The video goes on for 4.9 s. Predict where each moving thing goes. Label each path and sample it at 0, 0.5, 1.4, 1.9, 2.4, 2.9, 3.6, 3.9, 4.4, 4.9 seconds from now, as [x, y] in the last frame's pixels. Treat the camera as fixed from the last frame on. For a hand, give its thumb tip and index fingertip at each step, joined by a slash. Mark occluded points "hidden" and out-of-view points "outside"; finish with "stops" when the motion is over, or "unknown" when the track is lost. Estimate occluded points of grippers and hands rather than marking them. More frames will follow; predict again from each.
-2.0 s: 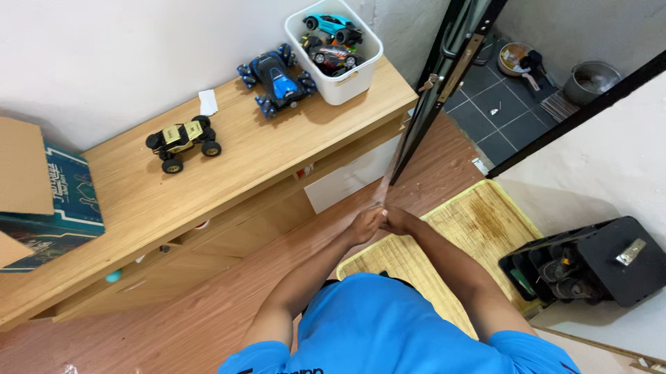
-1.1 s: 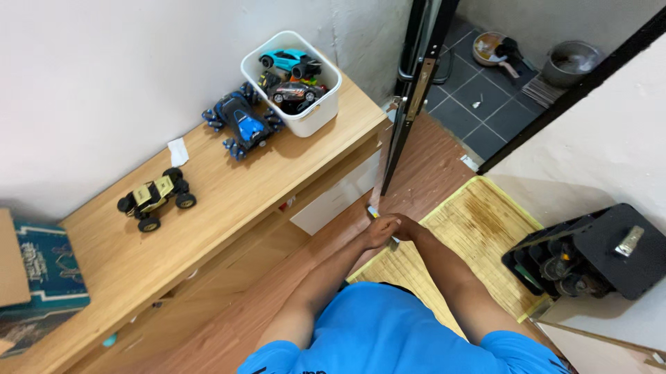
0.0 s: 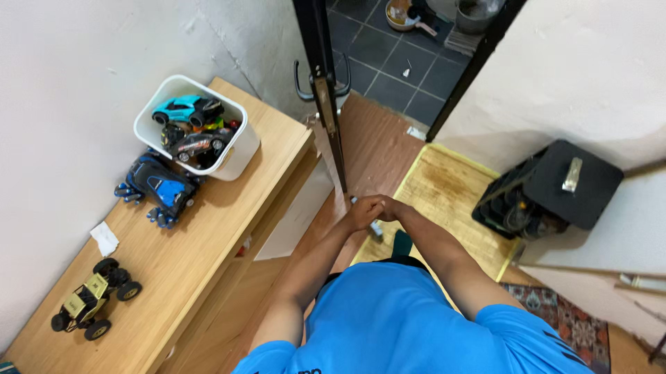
broom with light blue head: [373, 225] [405, 144] [404, 124] [402, 126] [358, 232] [295, 314] [337, 233] [305, 271] [317, 279] [351, 225]
left hand: [382, 206]/[381, 211] [411, 162]/[409, 167] [433, 128]/[429, 134] [417, 146]/[409, 155] [368, 211]/[361, 217] [314, 278]/[311, 283] [347, 272]/[343, 276] [328, 290]/[324, 295] [348, 276]/[348, 279] [344, 282]/[337, 288]
right hand: [364, 216]/[359, 211] [393, 175]/[386, 172] [418, 145]/[410, 141] [398, 158]/[389, 154] [353, 221]/[347, 219] [303, 290]/[300, 287] [336, 270]/[330, 267] [323, 288]/[316, 282] [333, 287]/[326, 285] [344, 263]/[336, 260]

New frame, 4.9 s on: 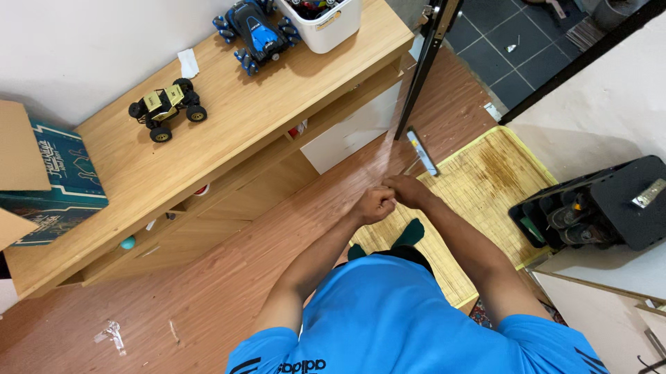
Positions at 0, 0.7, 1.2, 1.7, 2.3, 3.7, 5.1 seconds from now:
broom with light blue head: [418, 157] [384, 231] [453, 149] [386, 229] [441, 185] [409, 197] [387, 133]
black-framed frosted glass door: [429, 52] [429, 52] [429, 52] [429, 52] [429, 52] [429, 52] outside
left hand: [393, 202]/[383, 205] [390, 215]/[380, 219] [442, 213]/[431, 215] [438, 207]/[430, 211] [402, 208]/[407, 212] [391, 175]/[389, 181] [402, 39]/[399, 54]
right hand: [391, 193]/[385, 187] [379, 221]/[373, 217] [429, 198]/[425, 193] [409, 219]/[408, 216] [401, 214]/[395, 206] [389, 181]/[385, 171] outside

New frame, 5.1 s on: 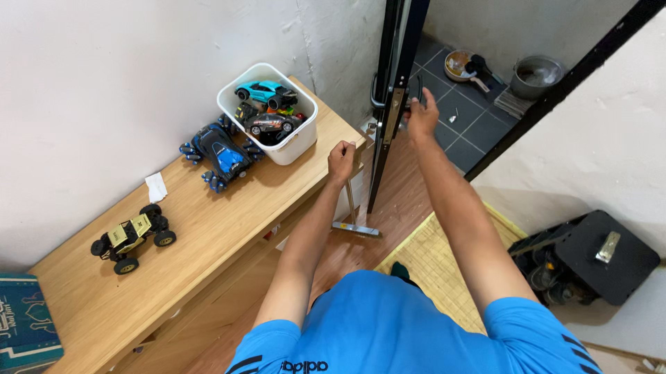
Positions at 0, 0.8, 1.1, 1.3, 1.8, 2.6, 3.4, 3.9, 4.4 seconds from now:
broom with light blue head: [354, 222] [370, 206] [382, 199] [386, 195] [404, 180] [377, 142] [393, 66] [400, 83] [388, 64]
black-framed frosted glass door: [393, 93] [460, 75] [470, 75] [471, 71] [479, 6] stops
left hand: [353, 141]/[352, 153] [377, 130]/[375, 141] [385, 130]/[382, 141] [389, 130]/[386, 140] [415, 124]/[412, 132] [411, 132]/[406, 132] [413, 68]/[409, 69] [411, 85]/[406, 89] [414, 73]/[410, 79]
right hand: [413, 100]/[423, 89] [505, 96]/[508, 94] [512, 90]/[530, 85] [508, 91]/[527, 81] [402, 160]/[398, 144] [391, 150]/[387, 144] [397, 91]/[391, 87] [397, 96]/[393, 98] [396, 95]/[396, 96]

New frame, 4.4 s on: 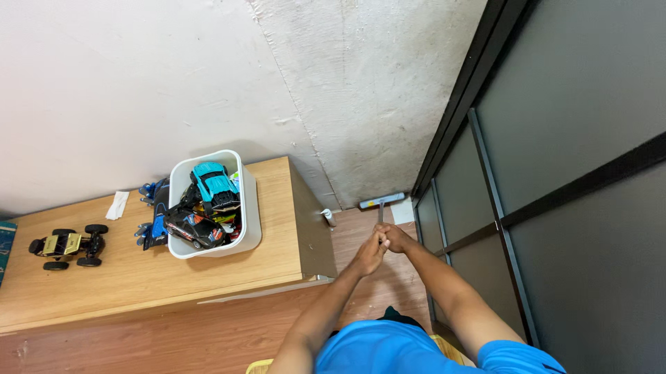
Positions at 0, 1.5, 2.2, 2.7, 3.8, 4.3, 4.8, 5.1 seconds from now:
broom with light blue head: [381, 204] [350, 217] [348, 219] [358, 222] [363, 245] [355, 255] [344, 242] [334, 239]
left hand: [391, 238]/[385, 239] [356, 224]/[353, 227] [362, 248]/[358, 246] [373, 264]/[370, 260] [370, 273]/[369, 268] [350, 261]/[351, 258] [344, 255]/[345, 252] [342, 256]/[344, 253]
right hand: [374, 237]/[375, 237] [340, 232]/[343, 229] [343, 250]/[346, 245] [355, 257]/[358, 252] [354, 260]/[353, 258] [334, 256]/[336, 248] [331, 251]/[336, 242] [327, 249]/[330, 243]

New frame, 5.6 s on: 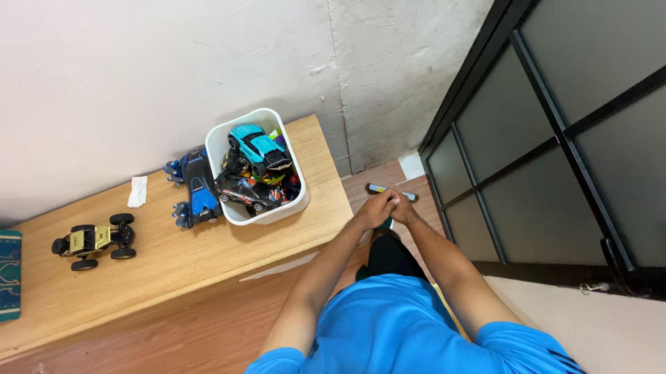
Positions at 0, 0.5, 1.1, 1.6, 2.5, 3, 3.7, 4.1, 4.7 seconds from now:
broom with light blue head: [391, 191] [385, 175] [378, 169] [368, 159] [373, 156] [423, 156] [383, 207] [394, 217] [413, 229]
left hand: [398, 200]/[397, 198] [402, 189]/[401, 185] [398, 179]/[396, 174] [396, 164]/[394, 159] [416, 146]/[410, 145] [431, 168]/[427, 166] [405, 220]/[404, 215] [414, 239]/[413, 231] [424, 239]/[423, 233]
right hand: [379, 203]/[380, 194] [385, 182]/[384, 180] [380, 181]/[380, 174] [375, 173]/[372, 166] [390, 158]/[387, 155] [411, 171]/[407, 163] [385, 215]/[386, 209] [390, 225]/[389, 219] [399, 231]/[402, 228]

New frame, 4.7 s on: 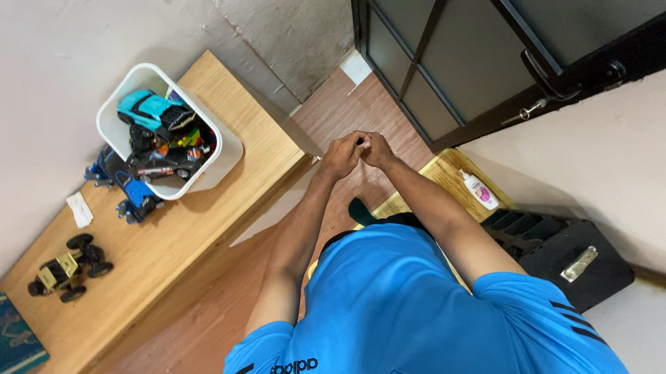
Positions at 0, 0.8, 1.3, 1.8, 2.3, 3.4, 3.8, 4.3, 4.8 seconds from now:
broom with light blue head: [362, 140] [361, 189] [372, 142] [335, 118] [314, 95] [341, 48] [317, 81] [340, 52] [345, 81]
left hand: [367, 144]/[367, 139] [405, 184]/[400, 179] [395, 179]/[392, 170] [369, 154]/[366, 141] [351, 130]/[347, 121] [379, 94]/[374, 86] [363, 117]/[356, 108] [369, 110]/[359, 95] [369, 125]/[367, 117]
right hand: [355, 149]/[358, 145] [384, 186]/[380, 178] [379, 161]/[372, 151] [347, 131]/[349, 136] [330, 116]/[333, 121] [362, 85]/[360, 88] [339, 113]/[339, 114] [356, 98]/[354, 100] [355, 118]/[352, 120]

